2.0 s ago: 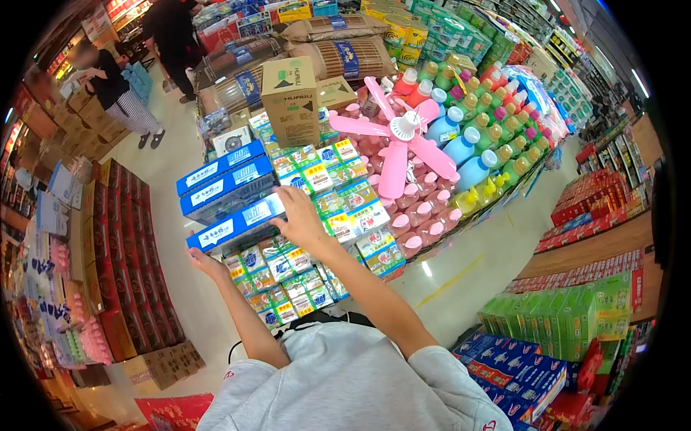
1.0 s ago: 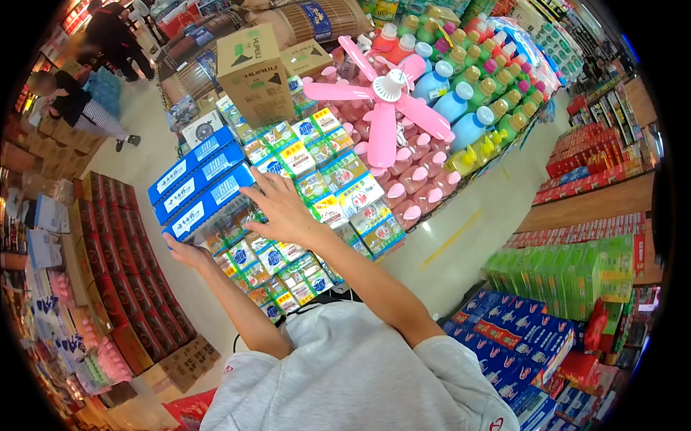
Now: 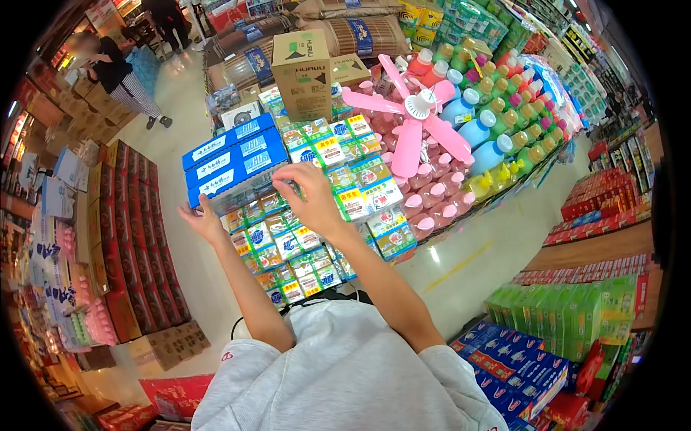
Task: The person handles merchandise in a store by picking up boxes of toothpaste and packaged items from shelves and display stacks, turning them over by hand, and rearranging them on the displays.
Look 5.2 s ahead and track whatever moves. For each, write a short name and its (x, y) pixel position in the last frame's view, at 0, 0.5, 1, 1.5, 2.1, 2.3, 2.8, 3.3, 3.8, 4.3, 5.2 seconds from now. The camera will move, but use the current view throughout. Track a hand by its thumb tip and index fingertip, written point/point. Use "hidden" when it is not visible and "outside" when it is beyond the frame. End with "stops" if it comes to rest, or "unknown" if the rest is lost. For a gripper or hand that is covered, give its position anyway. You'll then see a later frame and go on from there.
blue toothpaste box: hidden hidden hidden outside outside outside outside outside outside outside (532, 421)
left hand: (202, 194)/(182, 202) (309, 231)/(245, 198) (405, 271)/(400, 226) (450, 319)/(451, 295) (479, 375)/(487, 359) (481, 385)/(491, 374) (517, 402)/(521, 398) (535, 412)/(543, 404) (531, 415)/(543, 402) (526, 404)/(527, 400) (522, 383)/(522, 371)
right hand: (279, 186)/(278, 180) (323, 235)/(324, 213) (396, 265)/(405, 236) (457, 325)/(455, 320) (472, 370)/(475, 365) (489, 385)/(492, 381) outside outside outside outside outside

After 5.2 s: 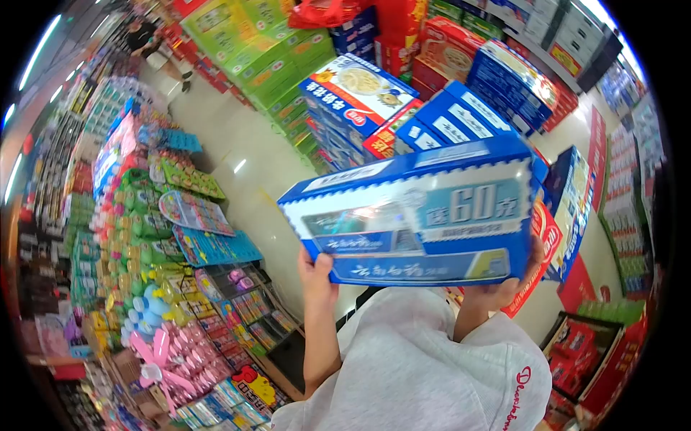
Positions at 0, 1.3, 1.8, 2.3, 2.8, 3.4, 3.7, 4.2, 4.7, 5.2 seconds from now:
blue toothpaste box: (410, 215) (266, 373) outside outside outside outside outside outside stops
left hand: (326, 255)/(316, 232) (270, 400)/(276, 395) outside outside outside outside outside outside outside (295, 371)/(283, 350)
right hand: (516, 287)/(533, 232) (273, 340)/(262, 328) (269, 421)/(245, 418) outside outside outside outside outside (252, 394)/(248, 393) (324, 332)/(321, 324)

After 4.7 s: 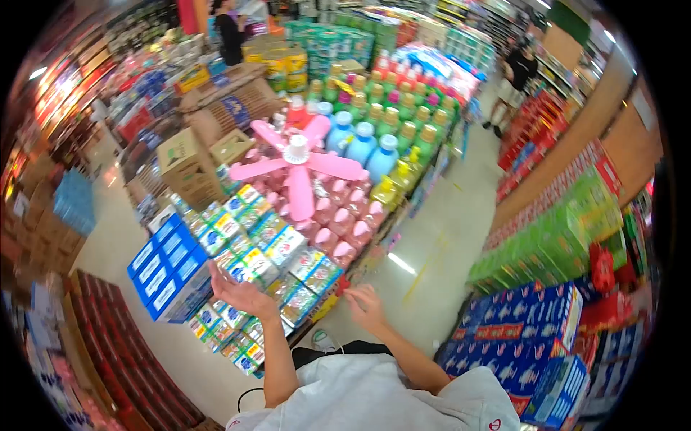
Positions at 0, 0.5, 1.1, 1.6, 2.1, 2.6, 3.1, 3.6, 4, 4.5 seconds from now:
blue toothpaste box: (547, 390) (547, 390) (547, 390) (547, 390) (544, 366) (537, 367) (517, 365) (519, 347) (506, 324) (471, 304)
left hand: (248, 279)/(219, 268) (423, 343)/(428, 324) (478, 363)/(482, 353) (532, 361)/(540, 351) (541, 348)/(549, 331) (529, 344)/(536, 332) (506, 343)/(504, 335) (511, 319)/(506, 308) (502, 301)/(497, 285) (454, 293)/(440, 283)
right hand: (352, 299)/(351, 294) (439, 349)/(443, 344) (491, 380)/(498, 379) (526, 399)/(534, 407) (521, 390)/(528, 403) (526, 386)/(529, 404) (530, 395)/(522, 403) (534, 381)/(526, 380) (513, 358)/(513, 355) (499, 323)/(494, 317)

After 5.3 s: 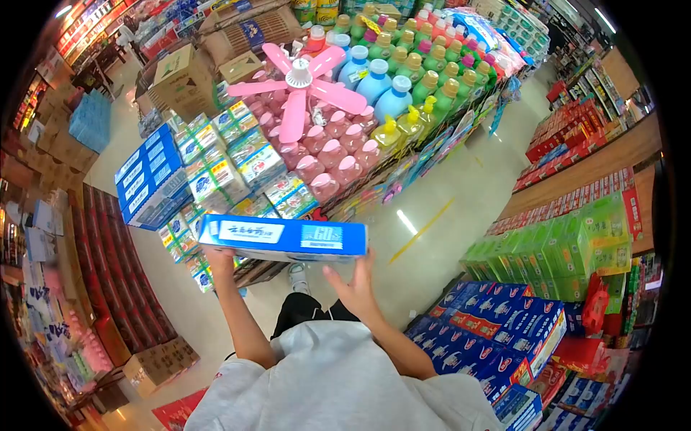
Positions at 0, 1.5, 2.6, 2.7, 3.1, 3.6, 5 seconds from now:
blue toothpaste box: (284, 238) (163, 217) (177, 210) (172, 210) (158, 206) (158, 206) hidden
left hand: (227, 237)/(220, 219) (118, 254)/(129, 231) (133, 240)/(135, 226) (128, 243)/(133, 230) (114, 242)/(109, 251) (401, 243)/(403, 226) (510, 375)/(522, 359)
right hand: (328, 269)/(353, 236) (185, 239)/(209, 204) (200, 247)/(206, 213) (211, 255)/(213, 226) (297, 270)/(293, 268) (375, 290)/(371, 286) (469, 410)/(466, 426)

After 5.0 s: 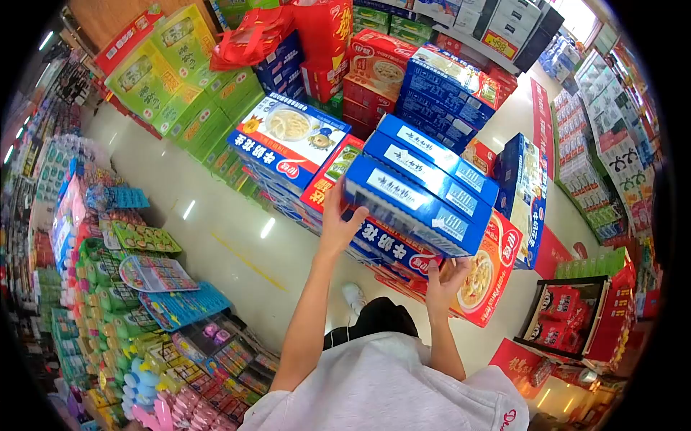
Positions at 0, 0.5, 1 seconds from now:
blue toothpaste box: (413, 206) (395, 247) (310, 303)
left hand: (370, 208)/(342, 176) (346, 243)/(330, 214) (270, 305)/(258, 296)
right hand: (431, 263)/(460, 250) (428, 280)/(452, 260) (361, 302)/(377, 271)

